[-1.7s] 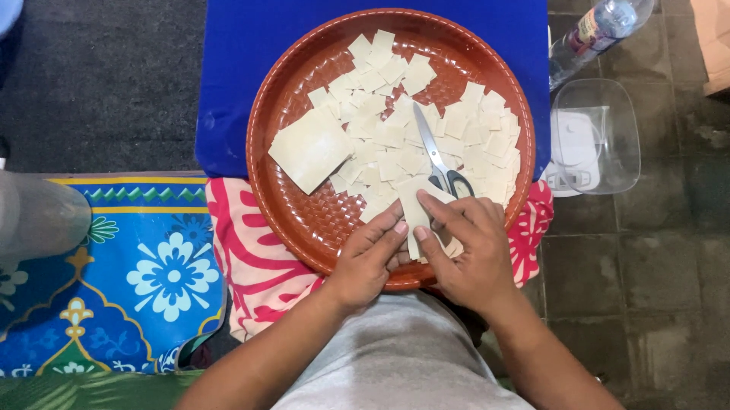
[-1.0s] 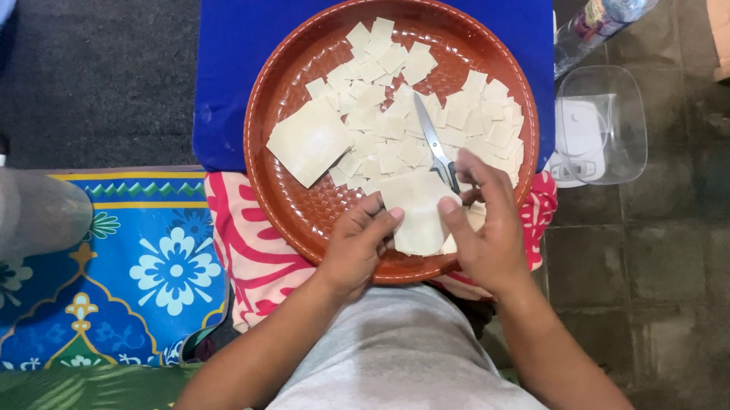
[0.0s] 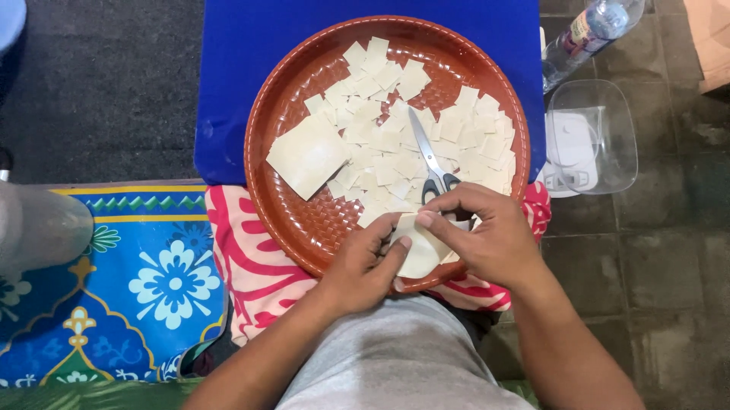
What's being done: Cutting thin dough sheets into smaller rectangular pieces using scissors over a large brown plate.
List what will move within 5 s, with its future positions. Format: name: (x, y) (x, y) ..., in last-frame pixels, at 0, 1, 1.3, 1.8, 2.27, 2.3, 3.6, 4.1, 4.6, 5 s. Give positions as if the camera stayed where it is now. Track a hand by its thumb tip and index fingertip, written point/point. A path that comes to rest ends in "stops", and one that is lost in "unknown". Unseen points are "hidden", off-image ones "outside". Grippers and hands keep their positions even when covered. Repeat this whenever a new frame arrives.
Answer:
black-handled scissors: (432, 164) (432, 164) (444, 189) (431, 159) (444, 212) (443, 211) (444, 279) (430, 256) (416, 265) (401, 293)
thin pale dough sheet: (422, 244) (396, 164) (395, 140) (455, 203) (428, 168) (427, 166) (453, 158) (429, 152) (366, 169) (356, 180)
left hand: (399, 240)/(411, 223) (365, 169)/(381, 155) (358, 143)/(373, 129) (387, 220)/(434, 186) (382, 173)/(400, 141) (381, 174)/(399, 141) (417, 166)/(436, 139) (399, 151)/(418, 134) (347, 169)/(361, 149) (335, 180)/(347, 159)
right hand: (423, 221)/(423, 214) (448, 192)/(452, 179) (444, 208)/(445, 190) (435, 205)/(455, 177) (443, 220)/(460, 200) (442, 222)/(458, 201) (428, 306)/(430, 242) (421, 299)/(417, 240) (430, 308)/(422, 272) (430, 346)/(421, 309)

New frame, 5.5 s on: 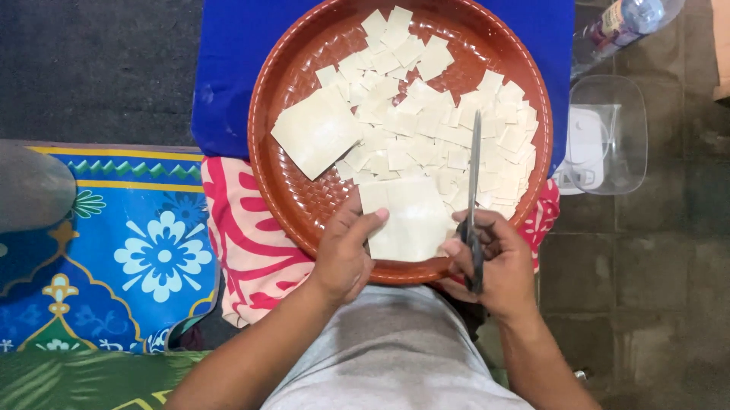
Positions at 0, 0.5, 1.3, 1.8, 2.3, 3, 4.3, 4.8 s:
black-handled scissors: (472, 211) (486, 192) (493, 187) (491, 188) (490, 186) (500, 180) (447, 253) (452, 248)
thin pale dough sheet: (406, 218) (425, 238) (429, 235) (428, 235) (426, 233) (425, 229) (455, 119) (465, 133)
left hand: (381, 210)/(385, 184) (405, 231)/(412, 208) (400, 222)/(412, 198) (422, 228)/(418, 209) (405, 214)/(412, 202) (403, 216)/(413, 207) (409, 123)/(435, 90) (428, 137)/(455, 106)
right hand: (447, 246)/(460, 215) (450, 230)/(474, 199) (454, 223)/(477, 194) (450, 223)/(475, 195) (451, 220)/(473, 194) (461, 212)/(488, 185) (431, 306)/(432, 252) (437, 305)/(435, 244)

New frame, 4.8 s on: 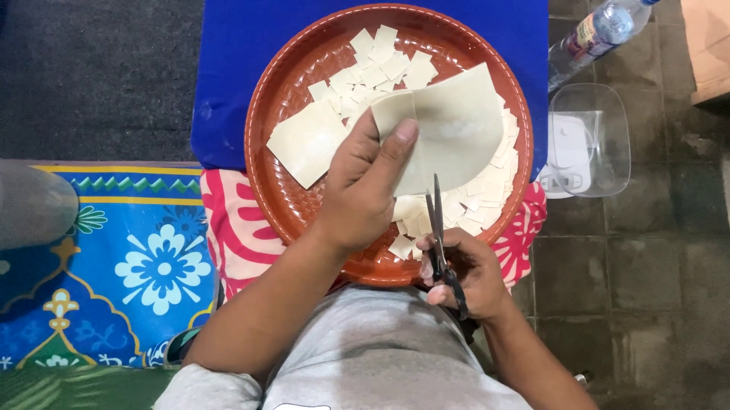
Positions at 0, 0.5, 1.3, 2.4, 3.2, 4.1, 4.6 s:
black-handled scissors: (439, 246) (440, 240) (440, 237) (436, 234) (438, 230) stops
thin pale dough sheet: (439, 131) (449, 138) (450, 140) (447, 145) (449, 148) (451, 155) (451, 157)
left hand: (405, 135)/(428, 108) (418, 142)/(442, 121) (417, 145)/(441, 120) (405, 151)/(427, 123) (413, 154)/(434, 124) (414, 155)/(434, 129) (420, 158)/(438, 133)
right hand: (428, 301)/(424, 244) (425, 288)/(424, 242) (420, 282)/(422, 245) (414, 279)/(423, 245) stops

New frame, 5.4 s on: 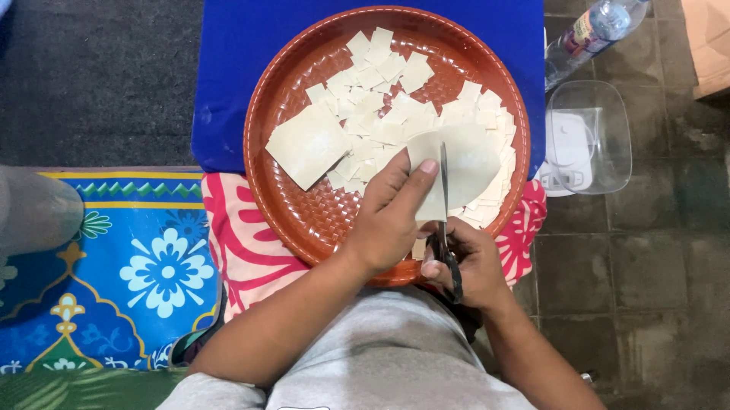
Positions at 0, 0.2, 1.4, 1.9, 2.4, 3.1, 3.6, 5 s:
black-handled scissors: (443, 224) (446, 224) (447, 235) (444, 236) (426, 226) (456, 213) (456, 196) (462, 192)
thin pale dough sheet: (452, 170) (450, 171) (453, 192) (449, 194) (437, 189) (403, 199) (412, 212) (427, 214)
narrow dough strip: hidden hidden hidden hidden (415, 192) (365, 175) (379, 219) hidden
narrow dough strip: hidden hidden hidden hidden hidden hidden (369, 224) (349, 207)
left hand: (426, 168)/(445, 153) (427, 170)/(450, 164) (430, 197)/(451, 197) (428, 195)/(449, 200) (391, 173)/(403, 175) (385, 187)/(381, 174) (369, 194)/(385, 186) (336, 236)/(333, 227)
right hand: (419, 273)/(422, 235) (423, 271)/(426, 235) (425, 283)/(436, 263) (422, 286)/(435, 265) (406, 258)/(414, 263) (433, 248)/(440, 221) (418, 228)/(436, 199) (425, 223)/(444, 196)

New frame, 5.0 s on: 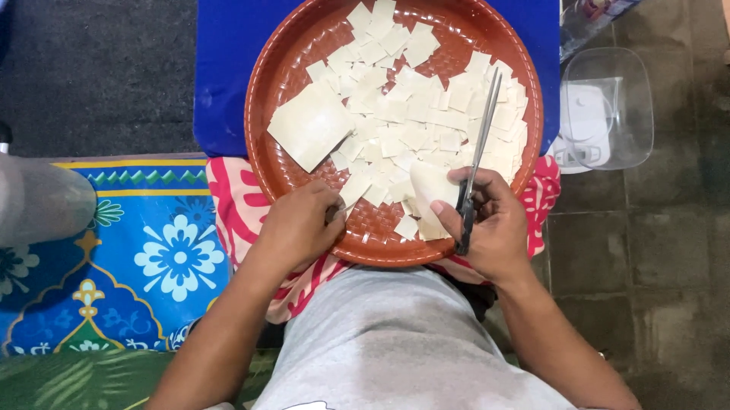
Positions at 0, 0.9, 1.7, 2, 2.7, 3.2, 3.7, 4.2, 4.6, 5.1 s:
black-handled scissors: (472, 174) (485, 176) (436, 233) (425, 240) (410, 252) (416, 249) (426, 243) (426, 239) (426, 240) (438, 241)
thin pale dough sheet: (435, 198) (431, 207) (358, 130) (339, 122) (351, 127) (376, 145) (400, 159) (403, 163) (408, 168) (428, 184)
narrow dough strip: (352, 191) hidden hidden (340, 208) stops
left hand: (341, 222)/(338, 212) (395, 219)/(381, 188) (327, 129)/(360, 98) (308, 122)/(333, 83) (327, 131)/(346, 91) (353, 144)/(372, 106) (375, 161)/(402, 134) (372, 159)/(409, 133) (380, 158)/(418, 145) (394, 185)/(430, 174)
right hand: (432, 208)/(453, 178) (435, 223)/(450, 189) (418, 277)/(419, 233) (413, 299)/(408, 253) (397, 304)/(398, 268) (400, 296)/(401, 260) (407, 290)/(407, 250) (407, 289)/(410, 257) (405, 287)/(411, 254) (405, 290)/(416, 257)

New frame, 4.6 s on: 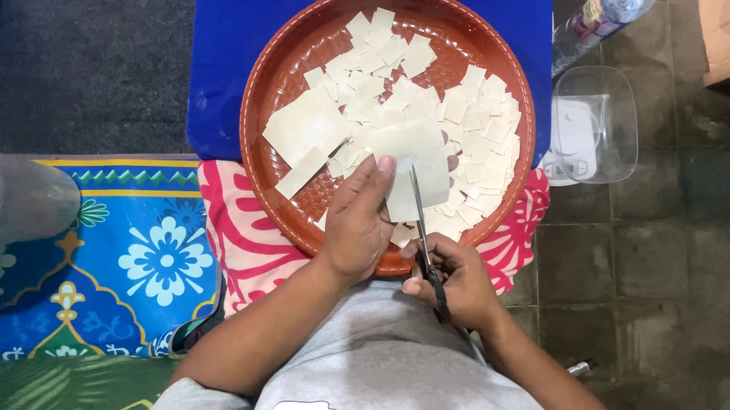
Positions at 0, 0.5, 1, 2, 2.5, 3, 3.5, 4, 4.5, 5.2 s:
black-handled scissors: (423, 241) (435, 242) (436, 239) (423, 232) (505, 207) (523, 178) (531, 197) (431, 246) (432, 239) (438, 243)
thin pale dough sheet: (411, 169) (428, 186) (430, 189) (413, 190) (408, 203) (428, 221) (390, 147) (382, 136) (402, 141) (416, 150)
left hand: (385, 158)/(420, 147) (396, 185)/(430, 176) (399, 188)/(431, 181) (398, 170)/(417, 166) (411, 198)/(414, 178) (434, 240)/(438, 215) (406, 170)/(410, 146) (394, 154)/(402, 129) (380, 154)/(391, 149) (415, 163)/(428, 136)
right hand: (402, 287)/(407, 256) (403, 291)/(413, 258) (406, 286)/(416, 265) (406, 257)/(404, 257) (457, 248)/(473, 218) (460, 208)/(490, 181) (463, 239)/(487, 203) (409, 301)/(406, 250) (409, 286)/(413, 244) (416, 284)/(422, 247)

